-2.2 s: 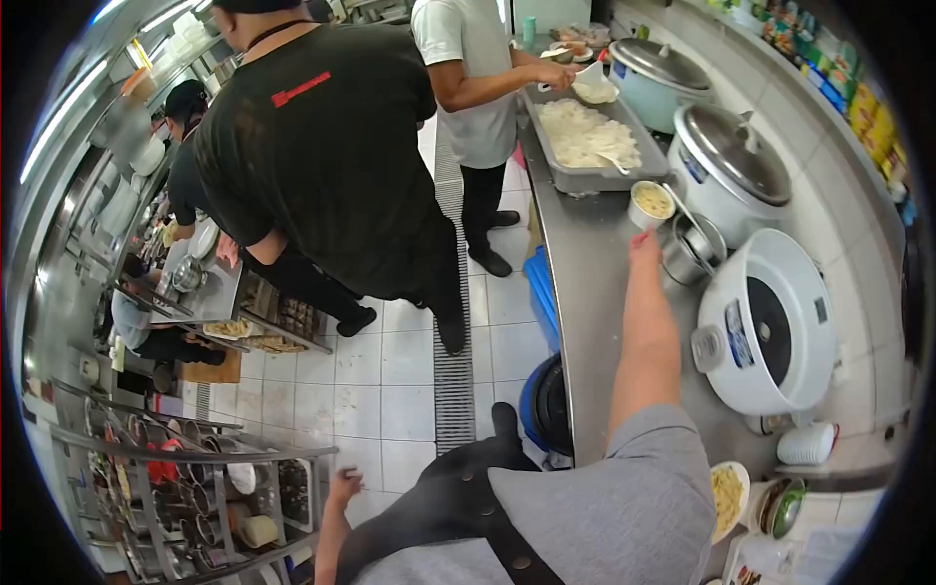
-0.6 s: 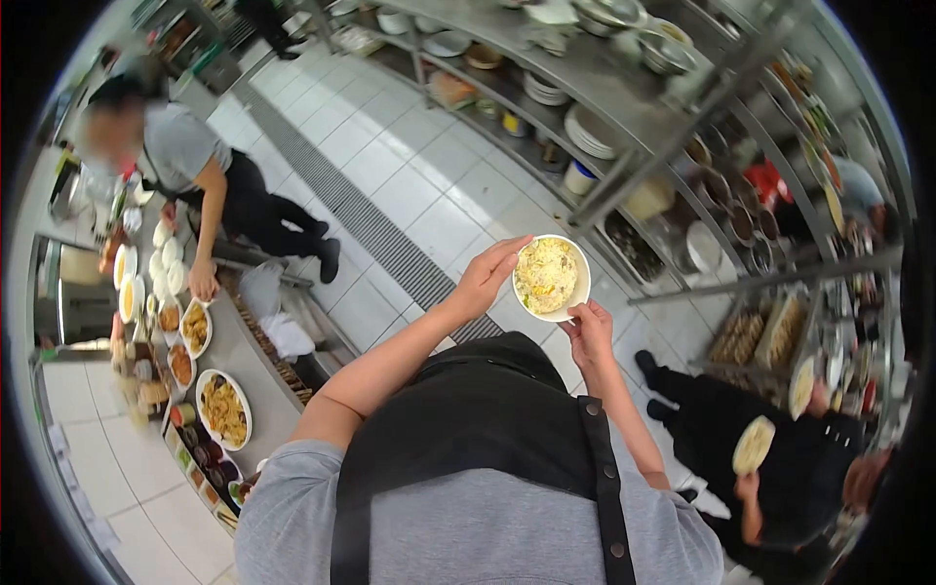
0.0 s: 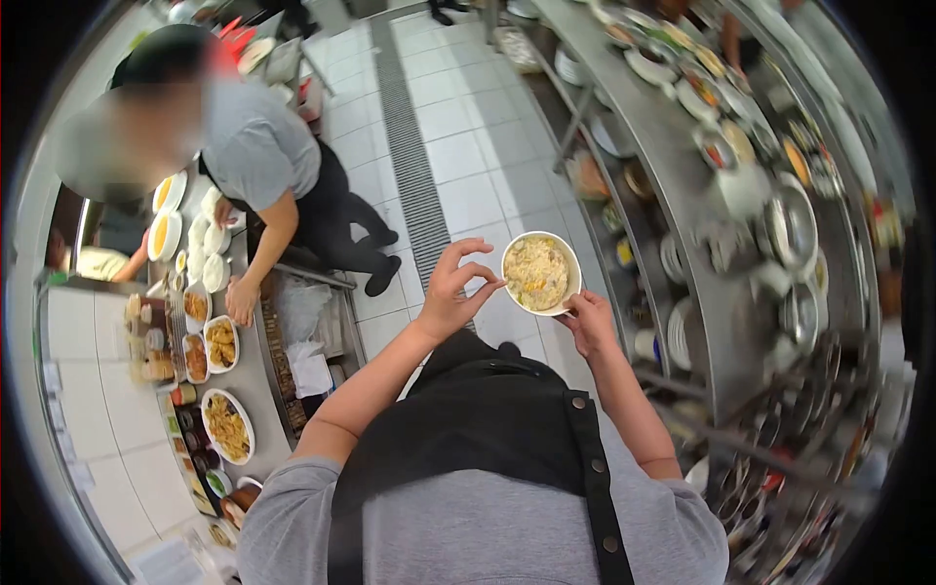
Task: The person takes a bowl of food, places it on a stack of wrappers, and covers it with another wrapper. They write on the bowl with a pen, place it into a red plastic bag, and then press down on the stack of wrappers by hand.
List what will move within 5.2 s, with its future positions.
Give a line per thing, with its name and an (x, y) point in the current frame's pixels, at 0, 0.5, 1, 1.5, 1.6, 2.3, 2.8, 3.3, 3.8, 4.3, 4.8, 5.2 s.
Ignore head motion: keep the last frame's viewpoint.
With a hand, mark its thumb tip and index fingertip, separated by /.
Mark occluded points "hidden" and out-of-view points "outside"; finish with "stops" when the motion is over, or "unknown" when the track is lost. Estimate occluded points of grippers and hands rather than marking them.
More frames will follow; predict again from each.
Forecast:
white paper bowl of fried rice: (541, 273) (441, 95) (432, 9) (317, 16) (303, 18) (243, 52) stops
clear round plastic lid: hidden hidden hidden hidden hidden hidden hidden hidden hidden (298, 36) (238, 53) (239, 51)
left hand: (498, 286)/(493, 278) (432, 84)/(427, 81) (409, 6)/outside (314, 15)/(316, 23) (300, 20)/(303, 26) (243, 47)/(250, 54) (276, 35)/(282, 38) (270, 44)/(273, 52) (261, 50)/(265, 59) (247, 49)/(253, 54) (223, 67)/(226, 68) (231, 59)/(227, 63)
right hand: (565, 302)/(569, 303) (472, 114)/(467, 116) (459, 21)/(456, 23) (333, 8)/(335, 8) (317, 7)/(319, 7) (297, 36)/(299, 37) (281, 59)/(276, 63) (271, 64)/(267, 67) (280, 58)/(277, 60) (295, 28)/(296, 30) (228, 47)/(228, 52) (233, 52)/(231, 55)

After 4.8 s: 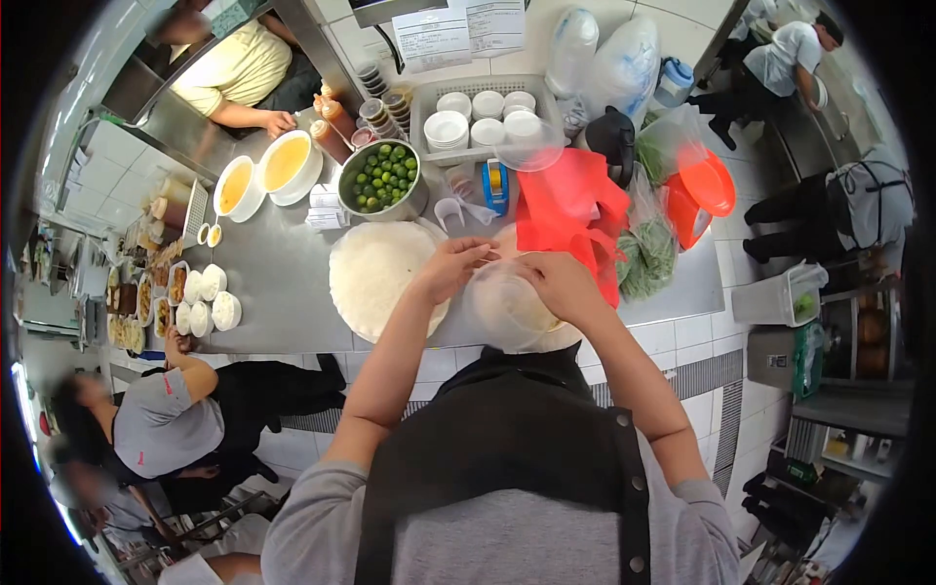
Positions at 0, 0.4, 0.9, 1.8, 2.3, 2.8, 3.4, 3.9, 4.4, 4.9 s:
white paper bowl of fried rice: (535, 301) (536, 291) (537, 293) (539, 294) (497, 288) (391, 273) (402, 269) (395, 270) stops
clear round plastic lid: (505, 303) (535, 289) (534, 292) (539, 292) (495, 286) (388, 272) (398, 267) (392, 268) stops
left hand: (486, 250)/(496, 252) (508, 273)/(506, 256) (495, 263)/(493, 257) (522, 273)/(493, 243) (456, 286)/(455, 284) (367, 258)/(360, 246) unknown
right hand: (535, 270)/(530, 262) (553, 261)/(551, 252) (560, 260)/(561, 252) (574, 290)/(578, 292) (533, 289)/(529, 288) (423, 278)/(426, 279) (416, 269)/(425, 258) (407, 234)/(406, 238) stops

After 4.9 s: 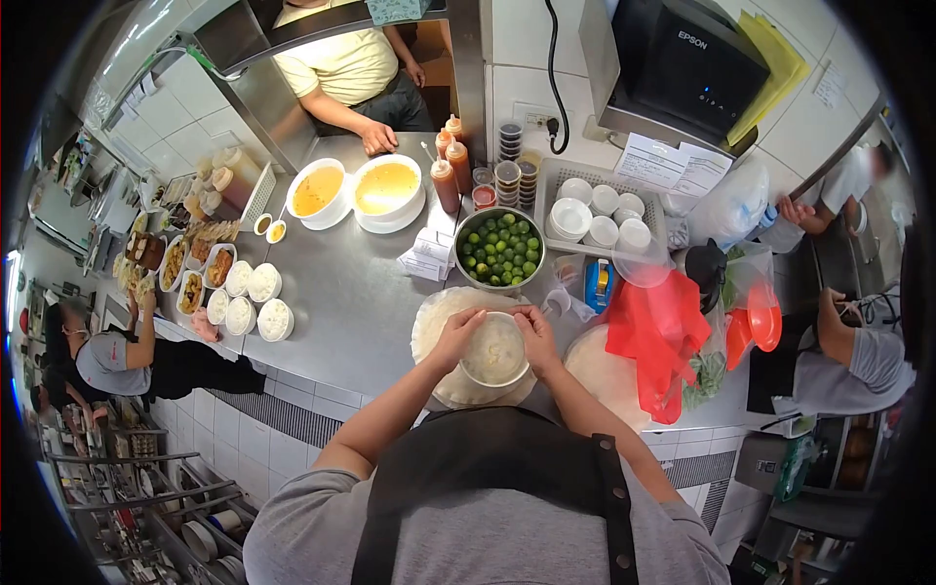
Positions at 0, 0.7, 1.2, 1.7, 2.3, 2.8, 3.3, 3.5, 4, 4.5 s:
white paper bowl of fried rice: (494, 350) (496, 359) (497, 361) (511, 365) (496, 351) stops
clear round plastic lid: (494, 348) (496, 358) (497, 360) (512, 364) (496, 350) stops
left hand: (484, 315)/(495, 315) (514, 374)/(511, 320) (518, 383)/(514, 322) (516, 383)/(519, 324) (598, 351)/(597, 316) (599, 304)/(599, 299) (612, 288)/(603, 300) (615, 293)/(607, 300) (609, 308)/(602, 303) (605, 313)/(598, 308)
right hand: (517, 316)/(509, 315) (519, 360)/(519, 328) (522, 360)/(520, 328) (525, 362)/(529, 328) (608, 301)/(611, 299) (601, 292)/(597, 293) (622, 440)/(629, 435) (641, 489)/(651, 475) (656, 475)/(667, 462) (669, 470)/(677, 462)

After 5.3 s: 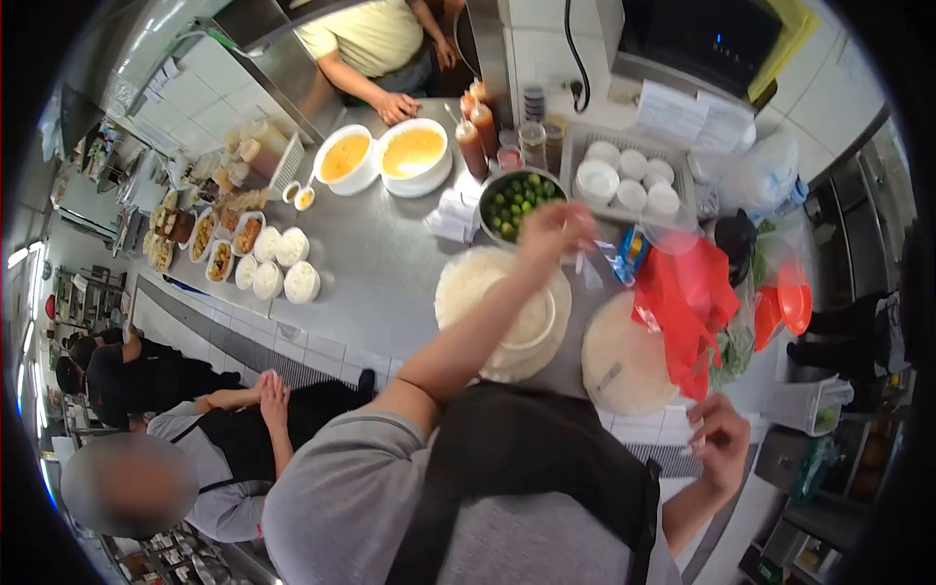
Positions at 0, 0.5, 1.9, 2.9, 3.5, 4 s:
left hand: (586, 227)/(582, 211) (458, 285)/(424, 267) (471, 299)/(462, 280) (504, 305)/(515, 303) (494, 311)/(480, 294) (488, 318)/(478, 312)
right hand: (686, 447)/(694, 437) (597, 335)/(630, 344) (562, 323)/(570, 315) (554, 325)/(547, 306) (536, 310)/(542, 302) (634, 84)/(658, 45)

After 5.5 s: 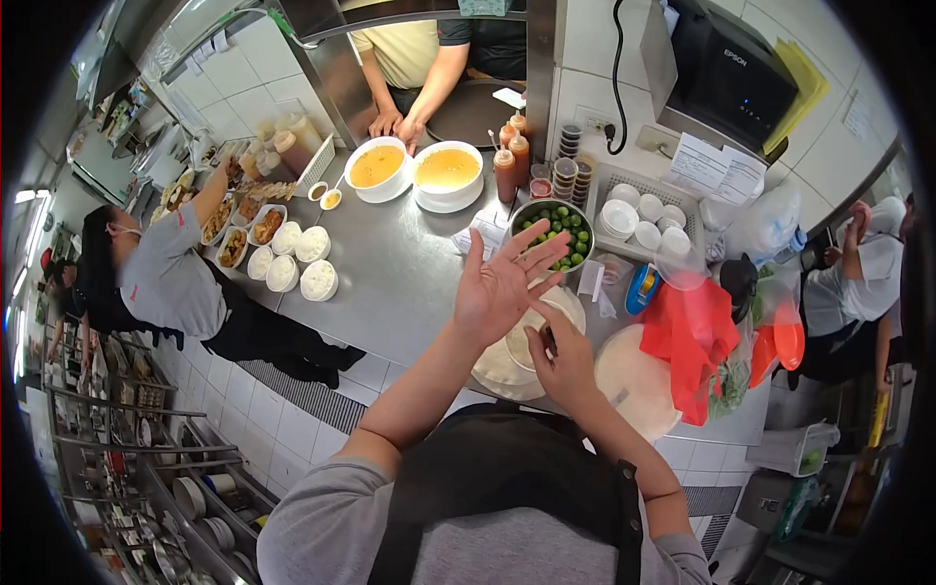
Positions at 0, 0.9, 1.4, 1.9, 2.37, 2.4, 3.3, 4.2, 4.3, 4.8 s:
white paper bowl of fried rice: (535, 336) (535, 336) (535, 336) (535, 336) (543, 335) (543, 335) (542, 336) (560, 353) (556, 348) (553, 344)
clear round plastic lid: (535, 336) (535, 336) (535, 336) (535, 336) (543, 335) (543, 335) (542, 337) (561, 354) (557, 349) (554, 345)
black marker pen: (548, 341) (440, 396) (565, 333) (579, 338) (619, 297) (622, 297) (582, 350) (600, 359) (596, 355) (591, 333)
left hand: (471, 228)/(545, 222) (441, 319)/(454, 310) (553, 354)/(565, 359) (561, 354)/(566, 348) (517, 321)/(523, 327) (514, 320)/(520, 324) (515, 328)/(503, 344) (530, 345)/(522, 364) (526, 343)/(518, 362) (534, 353)/(517, 372)
right hand: (527, 336)/(531, 304) (451, 414)/(450, 408) (560, 316)/(543, 317) (571, 334)/(550, 331) (616, 287)/(591, 294) (617, 286)/(593, 292) (569, 341)/(578, 338) (593, 352)/(599, 352) (590, 347)/(596, 348) (575, 319)/(579, 302)

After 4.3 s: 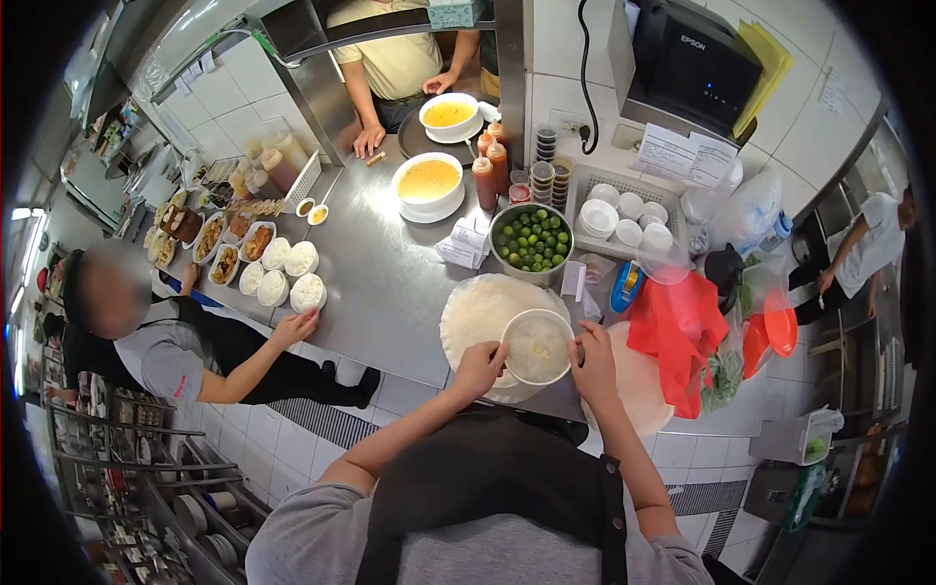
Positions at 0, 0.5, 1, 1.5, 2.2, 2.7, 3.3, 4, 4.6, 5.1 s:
black marker pen: (579, 352) (571, 330) (556, 326) (700, 222) (576, 307) (542, 342) (544, 341) (559, 332) stops
right hand: (573, 345)/(579, 346) (555, 317)/(558, 300) (534, 310)/(531, 321) (697, 197)/(701, 188) (574, 279)/(556, 308) (518, 333)/(537, 345) (525, 328)/(542, 342) (537, 325)/(555, 336) stops

